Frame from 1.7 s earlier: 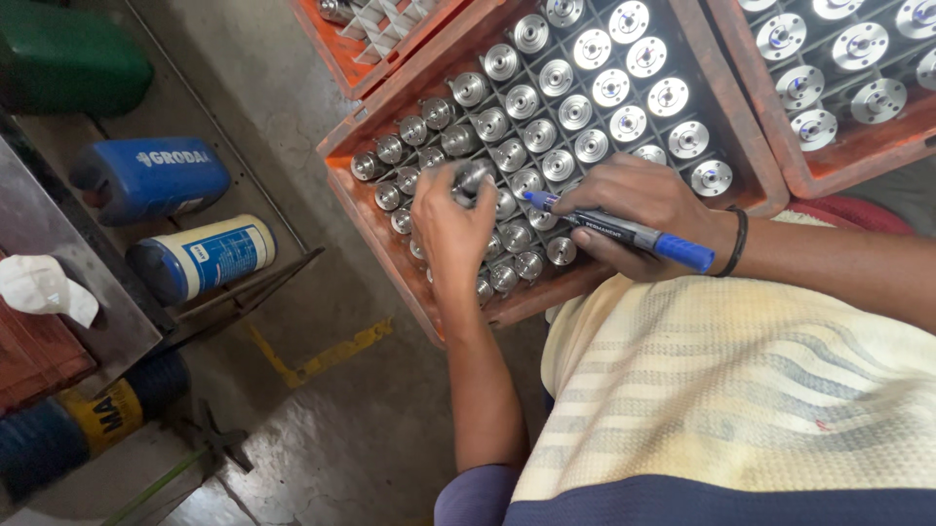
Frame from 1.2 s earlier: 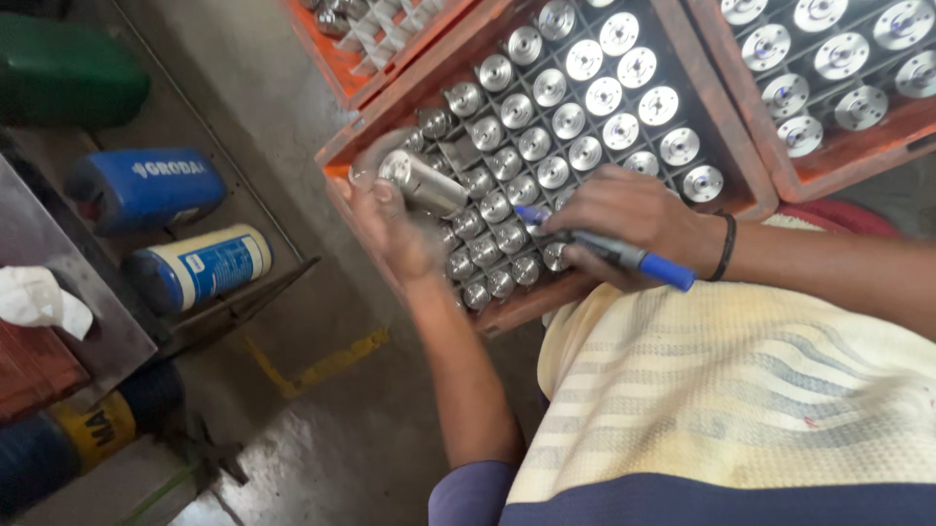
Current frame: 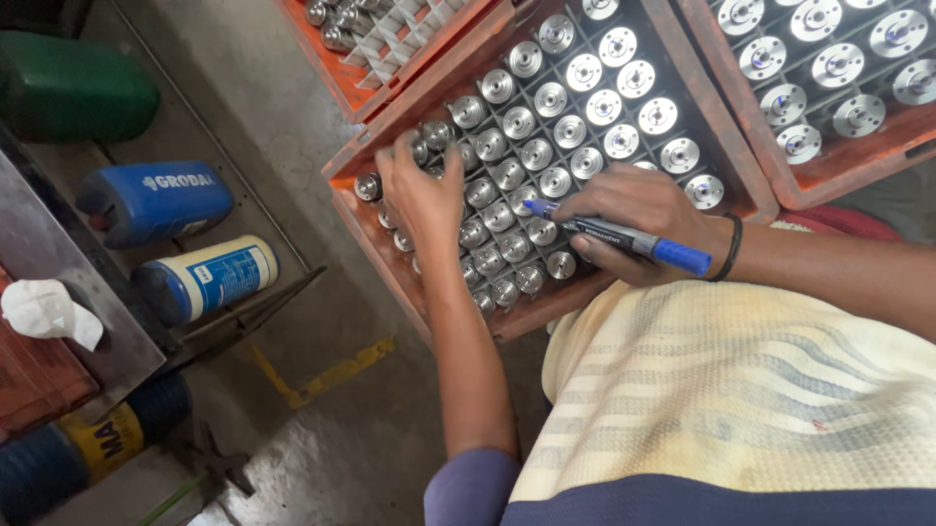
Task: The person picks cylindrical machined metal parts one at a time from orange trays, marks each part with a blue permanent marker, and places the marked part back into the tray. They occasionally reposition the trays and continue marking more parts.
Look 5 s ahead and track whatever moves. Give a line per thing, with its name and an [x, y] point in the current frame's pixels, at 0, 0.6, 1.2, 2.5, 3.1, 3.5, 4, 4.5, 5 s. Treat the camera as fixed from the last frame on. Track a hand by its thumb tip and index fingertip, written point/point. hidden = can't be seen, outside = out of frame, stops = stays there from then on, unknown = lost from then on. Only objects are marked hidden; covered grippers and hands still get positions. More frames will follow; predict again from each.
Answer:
blue permanent marker: [620, 235] [599, 229] [605, 248] [592, 257] [598, 231] [589, 264] [594, 270] [601, 246] [605, 239]
cylindrical metal part: [436, 136] [492, 179] [484, 187] [442, 133] stops
cylindrical metal part: [417, 150] [417, 150] [417, 150] [489, 193] [418, 150] stops
cylindrical metal part: [437, 178] [437, 178] [437, 178] [437, 178] [436, 178] [403, 197] [489, 210] [427, 194] [438, 179]
left hand: [457, 150]/[423, 138] [454, 158]/[490, 138] [463, 159]/[468, 143] [482, 174]/[472, 151] [441, 183]/[413, 176] [388, 194]/[387, 171] [476, 188]/[475, 166] [433, 198]/[405, 179] [455, 223]/[428, 205]
right hand: [580, 238]/[563, 215] [554, 245]/[545, 232] [569, 248]/[552, 231] [559, 254]/[543, 236] [561, 236]/[546, 215] [556, 258]/[538, 238] [561, 266]/[546, 249] [562, 249]/[546, 230] [566, 247]/[550, 226]

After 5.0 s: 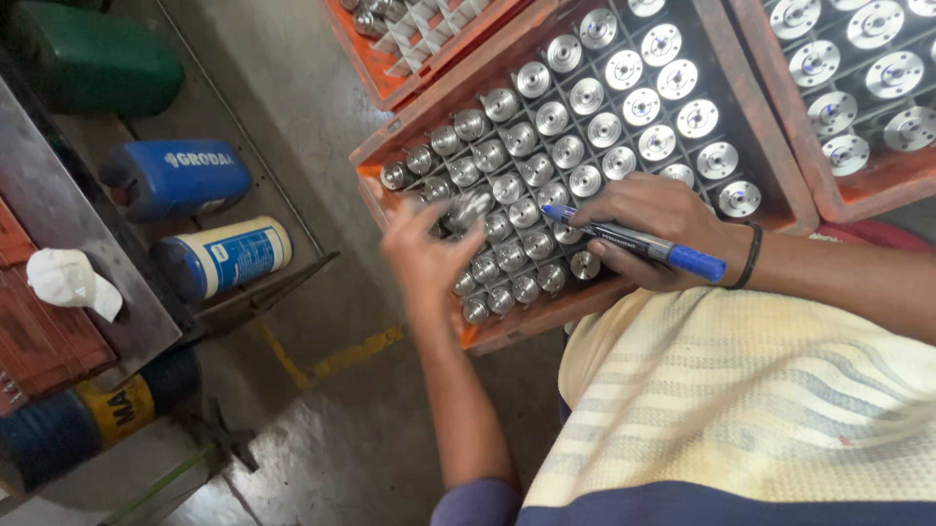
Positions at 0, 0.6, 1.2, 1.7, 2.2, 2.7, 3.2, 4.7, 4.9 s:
blue permanent marker: [635, 241] [622, 265] [627, 247] [628, 248] [609, 256] [607, 255] [610, 249] [585, 289] [605, 296]
cylindrical metal part: [468, 210] [512, 217] [476, 210] [482, 202] stops
cylindrical metal part: [455, 216] [455, 216] [455, 216] [427, 231] [498, 225] [441, 228] [460, 222] stops
cylindrical metal part: [432, 228] [432, 228] [432, 228] [432, 228] [432, 228] [431, 229] [431, 231] [470, 240] [490, 234]
left hand: [479, 216]/[451, 196] [495, 191]/[498, 173] [481, 226]/[447, 204] [423, 236]/[407, 211] [468, 207]/[487, 187] [455, 218]/[445, 207] [444, 234]/[420, 226] [420, 223]/[462, 204] [444, 217]/[481, 196]
right hand: [593, 246]/[578, 224] [583, 273]/[570, 258] [587, 249]/[572, 229] [586, 256]/[571, 238] [568, 275]/[552, 260] [566, 267]/[552, 249] [575, 252]/[557, 231] [553, 307]/[532, 285] [568, 302]/[550, 284]

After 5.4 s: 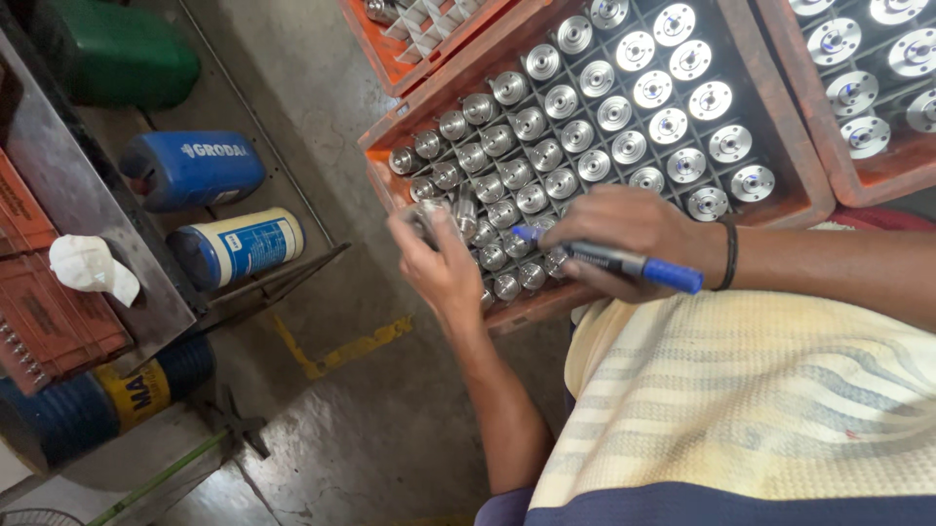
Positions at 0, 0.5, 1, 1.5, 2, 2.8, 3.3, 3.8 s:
blue permanent marker: [608, 257] [615, 241] [623, 232] [632, 225] [628, 257] [720, 149] [625, 236] [620, 257]
cylindrical metal part: [423, 188] [423, 188] [423, 188] [406, 203] [554, 192] [521, 189] [517, 195] [504, 206]
left hand: [444, 215]/[434, 201] [438, 229]/[407, 210] [421, 225]/[405, 219] [410, 211]/[381, 198] [472, 175]/[489, 165] [503, 185]/[518, 161] [471, 173]/[511, 149] [479, 190]/[492, 164]
right hand: [569, 268]/[551, 252] [575, 246]/[556, 226] [582, 237]/[567, 214] [584, 235]/[571, 213] [589, 249]/[574, 233] [657, 151]/[652, 122] [584, 247]/[572, 236] [584, 259]/[565, 239]

